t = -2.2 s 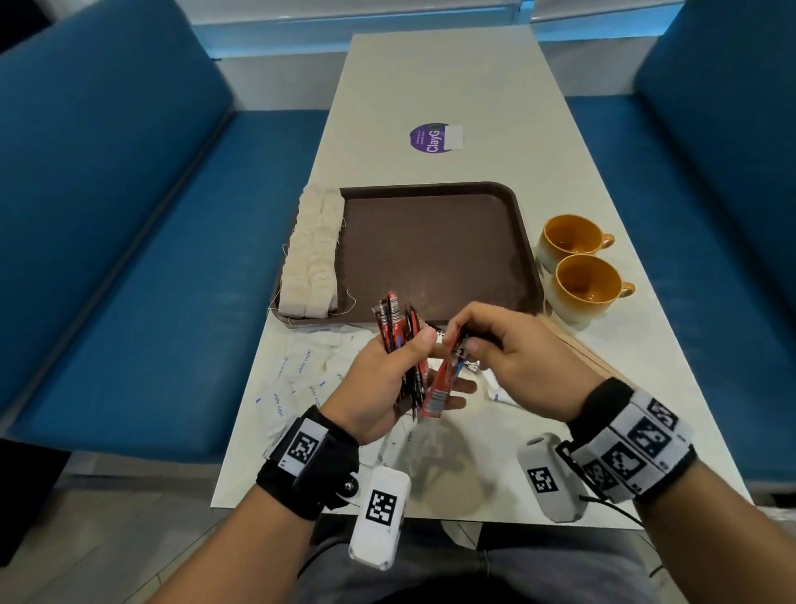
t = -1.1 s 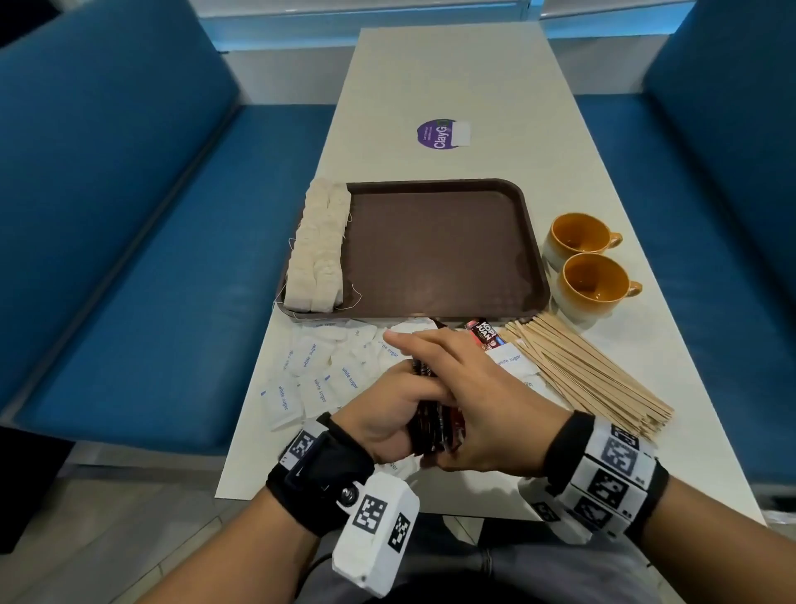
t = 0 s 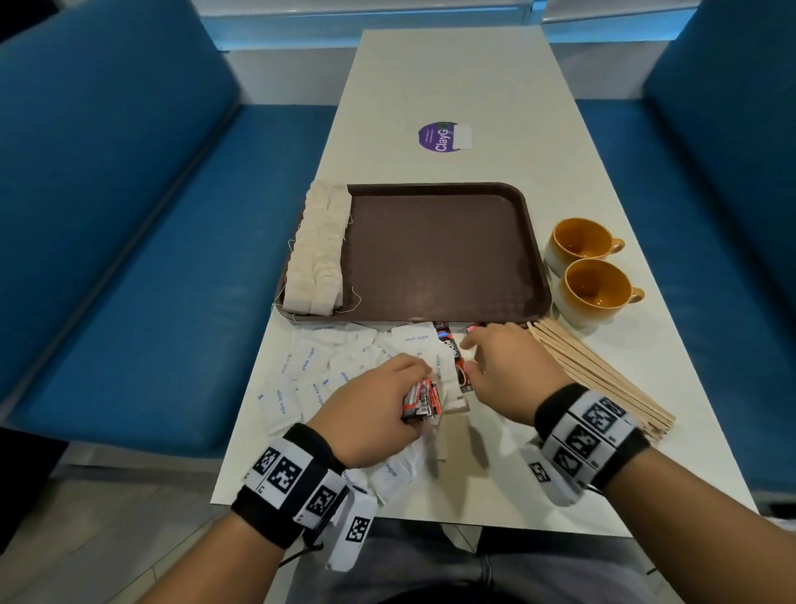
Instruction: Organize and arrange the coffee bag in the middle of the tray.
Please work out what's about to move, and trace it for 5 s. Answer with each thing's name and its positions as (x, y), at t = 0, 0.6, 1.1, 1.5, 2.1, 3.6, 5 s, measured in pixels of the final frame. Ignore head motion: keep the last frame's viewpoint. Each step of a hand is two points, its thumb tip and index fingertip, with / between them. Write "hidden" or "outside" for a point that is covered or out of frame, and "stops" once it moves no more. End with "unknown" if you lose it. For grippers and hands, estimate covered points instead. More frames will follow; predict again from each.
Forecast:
bunch of red and black coffee sachets: (420, 400) (395, 376) (410, 395) (408, 385) (329, 349) (315, 435) (304, 367)
red Kopi Juan coffee sachet: (473, 350) (455, 367) (465, 383) (466, 354) (484, 331) (461, 372) (576, 373)
pile of white sugar packets: (367, 386) (377, 414) (371, 412) (382, 413) (386, 407) stops
left hand: (424, 421)/(433, 384) (406, 393)/(395, 374) (412, 419)/(418, 384) (427, 409)/(416, 382) (380, 372)/(354, 346) (332, 470)/(311, 445) (315, 384)/(308, 363)
right hand: (464, 358)/(461, 344) (456, 364)/(446, 334) (470, 385)/(444, 370) (461, 360)/(459, 358) (484, 325)/(482, 307) (461, 383)/(458, 334) (572, 370)/(566, 345)

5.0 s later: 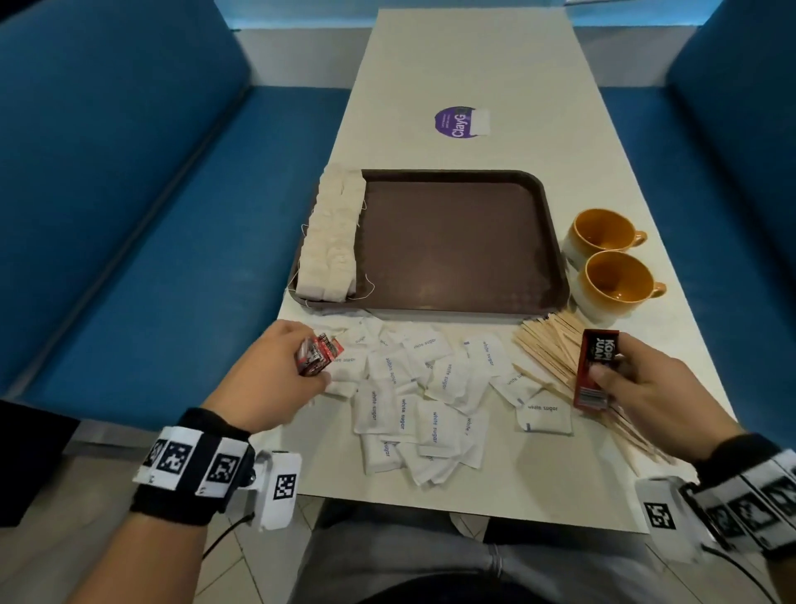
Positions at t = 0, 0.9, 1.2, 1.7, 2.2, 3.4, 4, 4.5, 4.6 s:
bunch of red and black coffee sachets: (317, 354) (365, 377) (383, 380) (332, 344) (406, 364) (404, 315) (369, 231) (326, 230) (323, 235)
red Kopi Juan coffee sachet: (596, 367) (572, 369) (532, 397) (494, 357) (440, 337) (453, 298) (425, 230) (392, 161) (388, 157)
pile of white sugar packets: (417, 392) (422, 394) (421, 400) (446, 413) stops
left hand: (329, 371)/(321, 350) (381, 397)/(369, 368) (389, 398)/(378, 381) (377, 340)/(360, 345) (440, 335)/(457, 330) (454, 334)/(439, 314) (405, 253)/(385, 240) (352, 209)/(343, 220) (338, 208)/(340, 219)
right hand: (590, 365)/(584, 339) (564, 366)/(553, 340) (521, 392)/(515, 380) (488, 355)/(484, 344) (433, 343)/(446, 325) (451, 323)/(450, 313) (438, 259)/(438, 253) (418, 178)/(421, 171) (412, 174)/(417, 164)

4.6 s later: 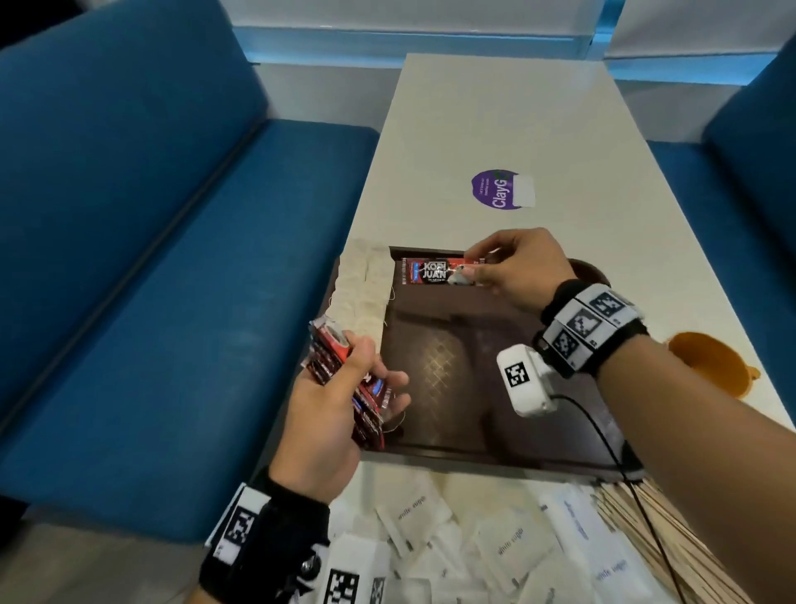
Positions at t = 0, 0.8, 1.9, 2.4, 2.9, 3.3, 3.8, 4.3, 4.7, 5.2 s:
bunch of red and black coffee sachets: (351, 380) (342, 377) (339, 396) (323, 378) (319, 362) (309, 367) (304, 367) stops
red Kopi Juan coffee sachet: (440, 271) (424, 257) (395, 269) stops
red Kopi Juan coffee sachet: hidden hidden (362, 387) (375, 346) (375, 349) (429, 285) (420, 275) (417, 268) (419, 276) (416, 278)
left hand: (372, 342)/(375, 356) (379, 371)/(377, 350) (396, 391)/(391, 372) (365, 391)/(361, 359) (368, 346)/(346, 345) (352, 350)/(330, 341) (345, 353)/(328, 346) (341, 358)/(325, 352) (344, 359)/(329, 353) (342, 375)/(330, 351)
right hand: (459, 273)/(468, 262) (438, 263)/(446, 249) (394, 350)/(384, 321) (432, 327)/(439, 313) (434, 356)/(438, 326) (451, 288)/(452, 281) (445, 275)/(440, 262) (440, 278)/(448, 266) (441, 278)/(455, 265) (444, 273)/(459, 269)

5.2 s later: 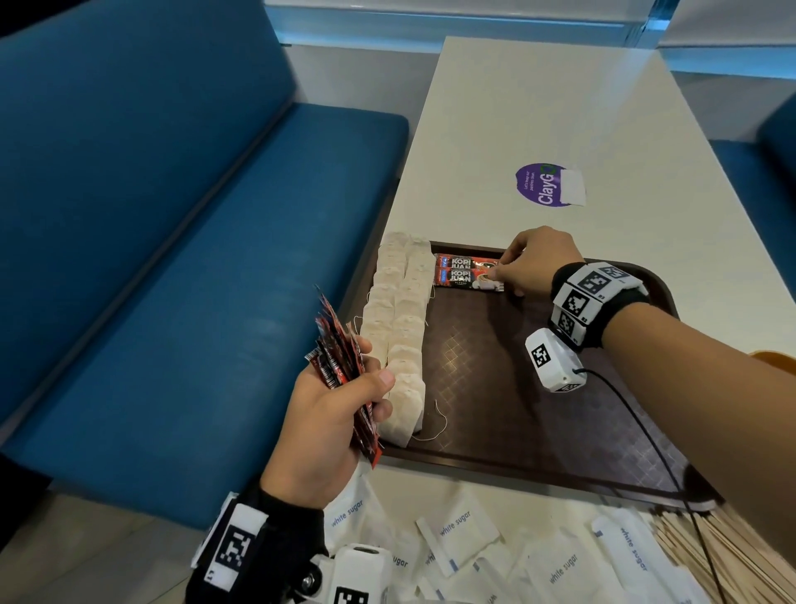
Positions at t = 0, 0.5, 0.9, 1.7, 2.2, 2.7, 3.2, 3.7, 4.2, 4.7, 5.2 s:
bunch of red and black coffee sachets: (346, 374) (380, 385) (384, 402) (380, 388) (405, 395) (371, 384) (376, 392) (371, 400) (376, 399) (382, 403) (385, 411)
red Kopi Juan coffee sachet: hidden (411, 403) (454, 397) (466, 366) (492, 349) (447, 370) (481, 290) (470, 289) (469, 291) (473, 312) (473, 312)
red Kopi Juan coffee sachet: hidden hidden hidden hidden hidden hidden hidden hidden hidden (429, 405) (535, 479)
left hand: (391, 380)/(377, 352) (421, 389)/(431, 365) (421, 357)/(451, 381) (444, 381)/(400, 370) (451, 351)/(441, 338) (426, 363)/(395, 361) (394, 350)/(379, 305) (391, 354)/(380, 328) (403, 379)/(389, 309) (433, 386)/(446, 357) (424, 382)/(435, 357)
right hand: (488, 272)/(505, 268) (451, 305)/(456, 301) (460, 356)/(455, 342) (485, 362)/(482, 334) (485, 349)/(490, 283) (477, 357)/(474, 335) (507, 289)/(510, 273) (489, 293)/(497, 282) (483, 295)/(499, 282) (466, 294)/(470, 290) (510, 362)/(522, 339)

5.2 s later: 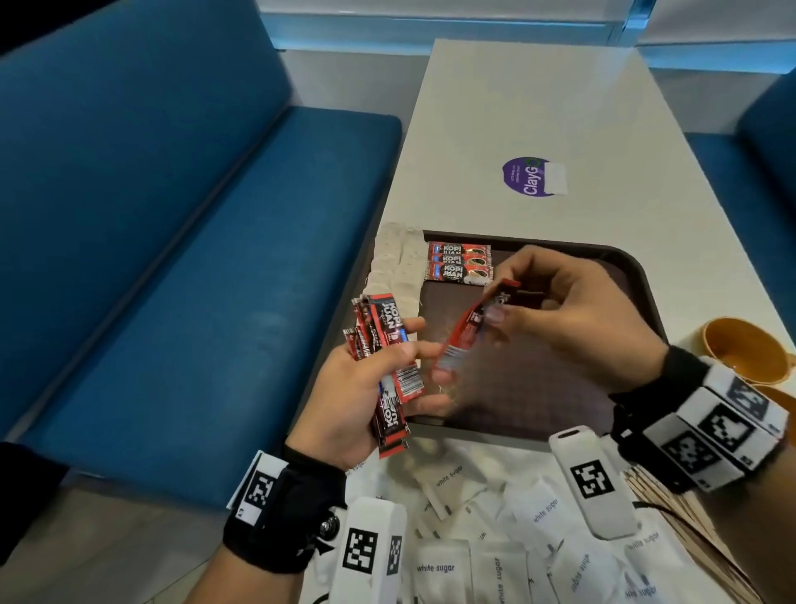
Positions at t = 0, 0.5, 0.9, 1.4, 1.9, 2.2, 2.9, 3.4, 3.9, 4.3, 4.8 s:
bunch of red and black coffee sachets: (383, 371) (379, 358) (393, 354) (364, 355) (371, 374) (361, 371) (372, 371) (400, 376) (393, 379) (380, 369) (400, 379)
red Kopi Juan coffee sachet: hidden (453, 343) (459, 360) (443, 321) (453, 285) stops
red Kopi Juan coffee sachet: hidden hidden hidden hidden hidden hidden hidden (446, 353) (476, 331) (449, 317) (479, 309)
left hand: (417, 345)/(427, 325) (413, 324)/(421, 331) (441, 339)/(426, 340) (419, 338)/(378, 336) (385, 322)/(387, 301) (375, 328)/(368, 303) (391, 363)/(382, 288) (446, 372)/(447, 341) (406, 316)/(419, 331) (430, 345)/(385, 327) (454, 353)/(406, 346)
right hand: (489, 319)/(500, 301) (493, 368)/(487, 365) (457, 362)/(450, 285) (480, 330)/(477, 322) (480, 291)/(482, 286) (473, 283)/(480, 277) (485, 266)/(495, 262) (450, 308)/(448, 284) (506, 343)/(518, 332) (476, 362)/(474, 333) (473, 337)/(465, 323)

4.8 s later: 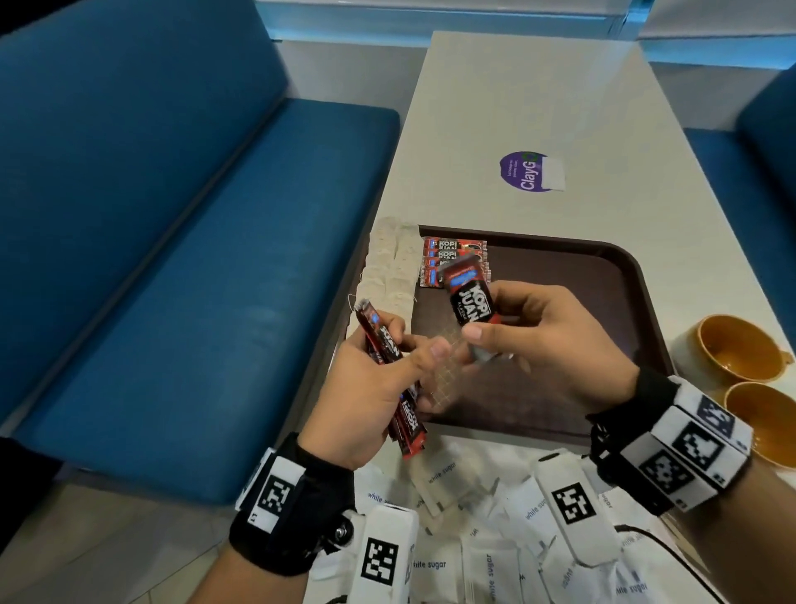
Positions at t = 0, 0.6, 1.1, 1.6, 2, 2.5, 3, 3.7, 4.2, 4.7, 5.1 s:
bunch of red and black coffee sachets: (392, 376) (370, 363) (363, 365) (367, 368) (364, 355) (386, 357) (389, 370) (347, 351) (346, 359) stops
red Kopi Juan coffee sachet: (473, 305) (474, 292) (452, 290) stops
red Kopi Juan coffee sachet: hidden hidden hidden hidden hidden (394, 326) (414, 329) (453, 313) (451, 299) stops
left hand: (447, 349)/(399, 343) (396, 361)/(367, 303) (373, 351)/(361, 278) (382, 359)/(363, 277) (379, 330)/(338, 267) (411, 344)/(389, 275) (430, 357)/(440, 341) (384, 322)/(375, 332) (375, 337)/(375, 319) stops
right hand: (466, 334)/(458, 319) (499, 293)/(492, 287) (465, 294)/(478, 288) (464, 291)/(486, 280) (418, 343)/(436, 326) (415, 427)/(455, 389) (439, 357)/(452, 356) (485, 316)/(484, 307) (471, 310)/(479, 299) (468, 304)/(487, 288) (475, 300)/(487, 276)

